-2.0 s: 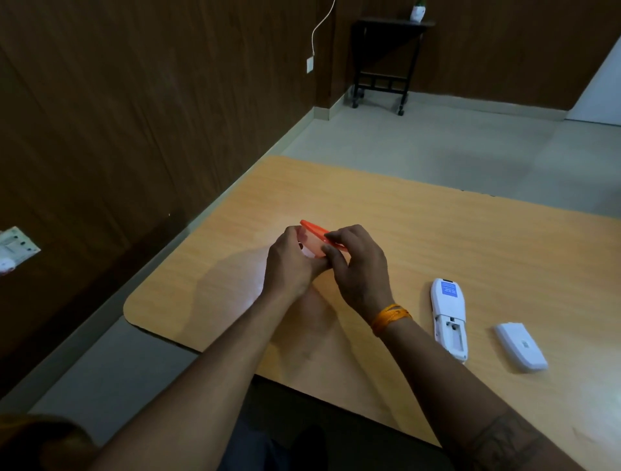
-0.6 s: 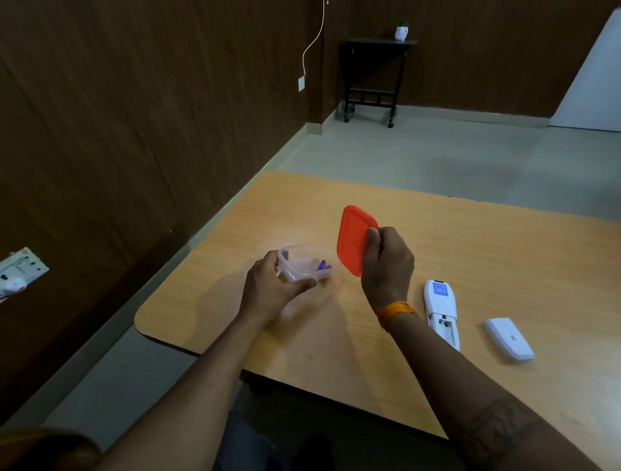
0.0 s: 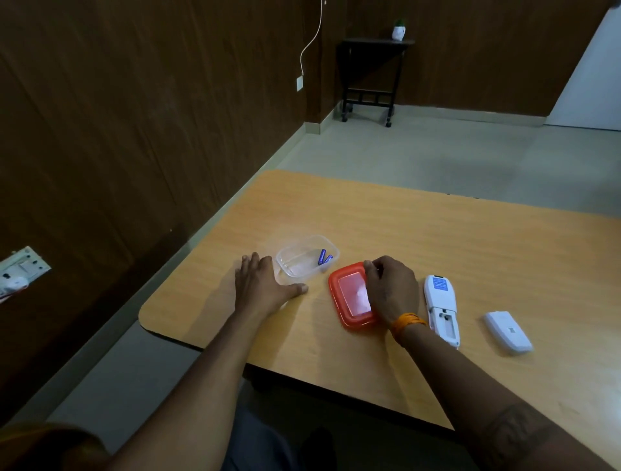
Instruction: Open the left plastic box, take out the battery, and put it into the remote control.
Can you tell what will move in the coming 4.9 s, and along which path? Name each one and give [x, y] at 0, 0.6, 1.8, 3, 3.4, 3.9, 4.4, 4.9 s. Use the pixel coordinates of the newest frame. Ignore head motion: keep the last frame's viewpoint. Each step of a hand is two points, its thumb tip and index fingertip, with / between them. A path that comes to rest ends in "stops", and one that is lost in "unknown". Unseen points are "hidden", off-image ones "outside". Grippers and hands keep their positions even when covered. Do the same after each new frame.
small blue battery: [321, 256] hidden [444, 310] [442, 324] hidden hidden hidden hidden
white remote control: [441, 311] [441, 311] [441, 311] [458, 316] [437, 329] stops
left hand: [306, 285]/[267, 257] [311, 283]/[268, 252] [437, 340]/[412, 295] [460, 346]/[440, 319] [436, 339]/[418, 305] [320, 319]/[293, 302] [308, 293]/[269, 267] [310, 290]/[272, 268]
right hand: [369, 259]/[371, 268] [325, 250]/[329, 252] [453, 308]/[453, 305] [445, 320]/[442, 315] [438, 310]/[444, 300] [342, 262]/[341, 256] [329, 256]/[320, 256] [316, 261]/[315, 257]

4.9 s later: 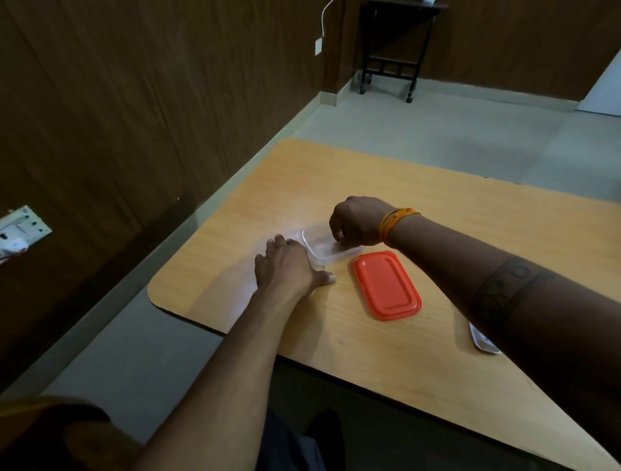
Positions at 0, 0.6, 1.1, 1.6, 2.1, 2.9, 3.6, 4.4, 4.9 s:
small blue battery: [353, 235] [358, 217] [457, 283] [504, 322] [494, 324] [495, 324] hidden hidden hidden
white remote control: [483, 340] [483, 340] [483, 340] [509, 318] [502, 312] [502, 313] [498, 311] [490, 305] [498, 299]
white remote back cover: [564, 336] [564, 336] [564, 336] [564, 336] [564, 336] [550, 327] [485, 325] [478, 318] [495, 312]
left hand: [336, 274]/[292, 246] [334, 270]/[296, 248] [455, 321]/[426, 257] [505, 356]/[470, 304] [502, 347]/[473, 307] [495, 354]/[470, 304] [468, 340]/[477, 282] [463, 342]/[475, 284] [476, 355]/[466, 281]
right hand: [342, 243]/[341, 238] [351, 226]/[343, 223] [460, 294]/[461, 280] [516, 324]/[515, 321] [498, 329]/[492, 322] [564, 332]/[574, 329] [482, 328]/[507, 310] [478, 319]/[487, 320] [506, 314]/[520, 314]

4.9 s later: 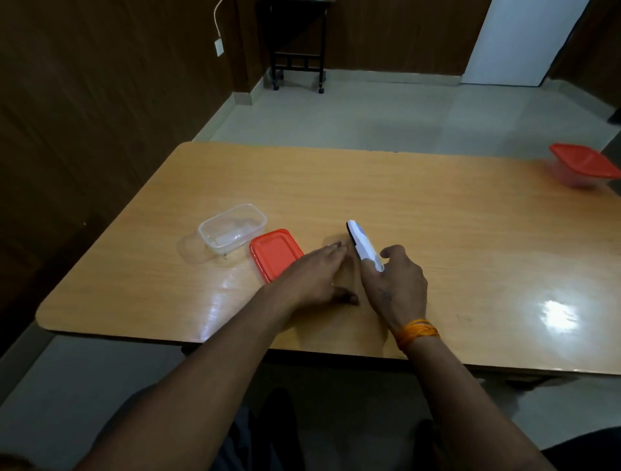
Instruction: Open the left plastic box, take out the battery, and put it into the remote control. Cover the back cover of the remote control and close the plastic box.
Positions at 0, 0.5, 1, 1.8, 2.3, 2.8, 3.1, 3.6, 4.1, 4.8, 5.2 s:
red plastic lid: [277, 254] [277, 254] [277, 254] [281, 260] [264, 217] [236, 213] [232, 220] [237, 226] [239, 234] [236, 244] [231, 241]
clear plastic box: [232, 229] [232, 229] [232, 229] [232, 229] [232, 229] [232, 229] [232, 229] [229, 240] [230, 243] [229, 253] [226, 251]
white remote control: [365, 248] [384, 251] [389, 252] stops
left hand: [356, 298]/[345, 240] [359, 296]/[349, 251] [356, 281]/[347, 241] [275, 273]/[258, 272] [219, 203]/[231, 220] [199, 216]/[196, 219] [198, 222]/[196, 222] [199, 224]/[205, 234] [213, 205]/[216, 231] [206, 194]/[223, 231] [203, 221]/[204, 238]
right hand: [371, 258]/[385, 256] [383, 267]/[408, 262] [389, 259]/[415, 257] [303, 262]/[307, 265] [286, 234]/[283, 226] [263, 201]/[270, 194] [257, 208]/[256, 205] [258, 212]/[259, 222] [245, 201]/[242, 219] [241, 199]/[246, 238] [243, 215]/[252, 233]

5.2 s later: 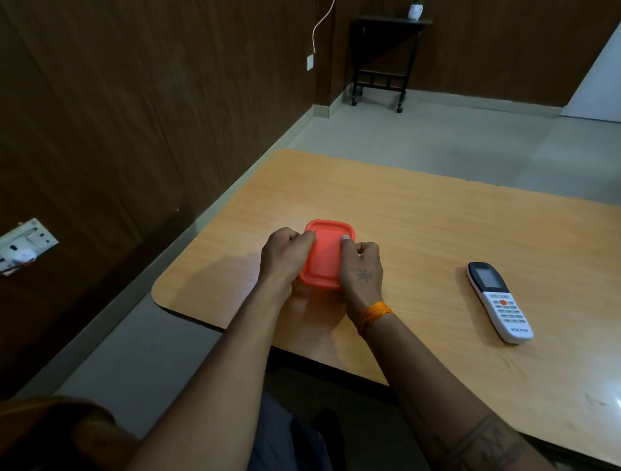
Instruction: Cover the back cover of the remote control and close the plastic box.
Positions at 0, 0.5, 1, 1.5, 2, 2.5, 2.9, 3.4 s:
red plastic lid: [327, 253] [252, 259] [191, 261] stops
clear plastic box: [327, 264] [250, 271] [190, 273] stops
white remote control: [500, 302] [500, 302] [500, 302] [500, 302] [500, 302] [500, 302] [503, 302] [488, 254]
left hand: [312, 232]/[306, 248] [226, 262]/[235, 251] [163, 262]/[166, 251] [155, 231]/[148, 223] [323, 233]/[330, 246] [470, 288]/[473, 295] [494, 308]/[497, 305] [478, 261]/[473, 251]
right hand: [349, 232]/[351, 250] [272, 264]/[268, 262] [194, 270]/[209, 266] [221, 239]/[232, 245] [385, 246]/[373, 254] [543, 302]/[535, 307] [522, 305]/[515, 315] [501, 258]/[495, 263]

